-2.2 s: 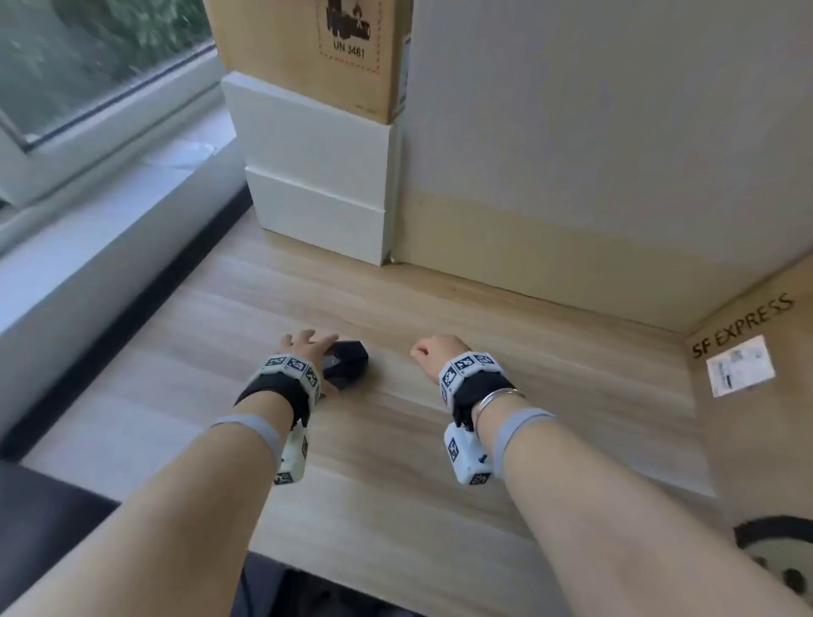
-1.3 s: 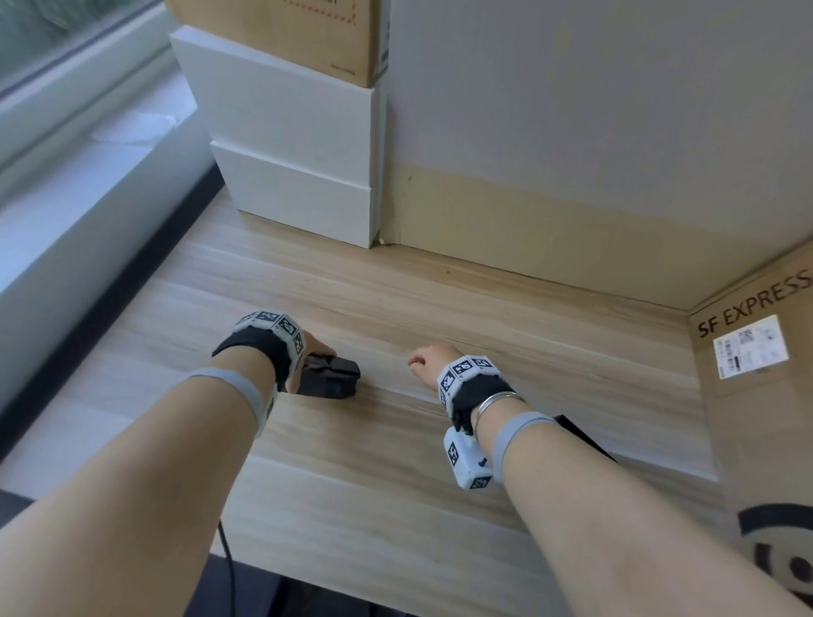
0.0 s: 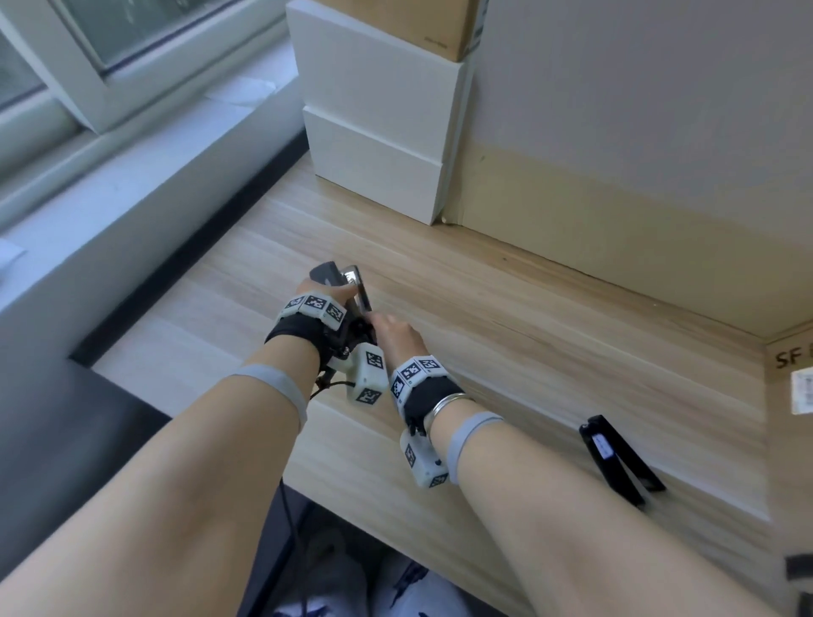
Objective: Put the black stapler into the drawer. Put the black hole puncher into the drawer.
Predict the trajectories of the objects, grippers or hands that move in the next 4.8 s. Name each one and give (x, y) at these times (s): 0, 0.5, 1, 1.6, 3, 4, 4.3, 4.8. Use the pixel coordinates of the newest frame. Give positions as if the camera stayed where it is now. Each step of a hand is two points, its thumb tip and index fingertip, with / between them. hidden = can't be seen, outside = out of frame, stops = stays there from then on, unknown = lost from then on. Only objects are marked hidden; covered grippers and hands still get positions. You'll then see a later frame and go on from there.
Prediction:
chunky black stapler: (346, 295) (269, 337) (132, 466) (170, 498) (167, 502) hidden hidden hidden
slim black hole puncher: (619, 459) (619, 459) (619, 459) (619, 459) (619, 459) (605, 439) (593, 442) (443, 415)
left hand: (361, 291)/(338, 302) (273, 337)/(256, 321) (124, 474)/(112, 453) (163, 518)/(153, 498) (142, 484)/(161, 464) (427, 397)/(438, 397) (455, 403)/(463, 397) (431, 430)/(454, 381)
right hand: (370, 339)/(363, 317) (383, 372)/(382, 365) (313, 409)/(325, 373) (310, 414)/(324, 375) (308, 416)/(322, 376) (587, 466)/(612, 424) (595, 473)/(610, 443) (441, 436)/(454, 392)

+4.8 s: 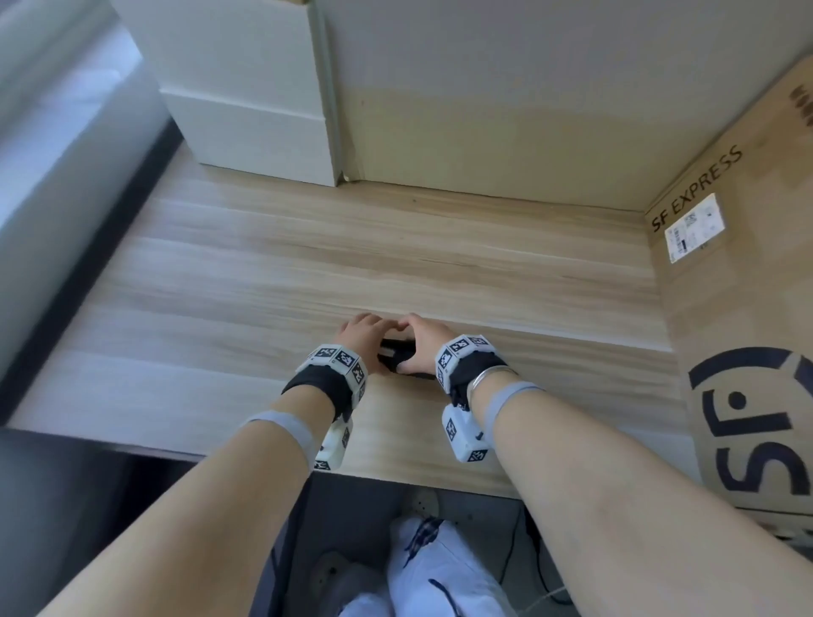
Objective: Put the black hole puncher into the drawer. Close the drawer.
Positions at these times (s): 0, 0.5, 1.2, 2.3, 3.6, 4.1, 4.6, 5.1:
slim black hole puncher: (396, 354) (267, 387) (183, 527) (217, 528) (228, 480) hidden hidden hidden
dark drawer with wooden front: (277, 560) (277, 560) (277, 560) (277, 560) (245, 517) (247, 477) (252, 455) (248, 461)
left hand: (388, 368)/(397, 320) (251, 407)/(255, 381) (188, 548)/(182, 539) (231, 551)/(211, 538) (152, 580)/(147, 611) (188, 482)/(180, 501) (208, 456)/(201, 464) (212, 457)/(199, 462)
right hand: (398, 369)/(399, 329) (295, 339)/(304, 347) (283, 387)/(283, 349) (285, 390)/(283, 350) stops

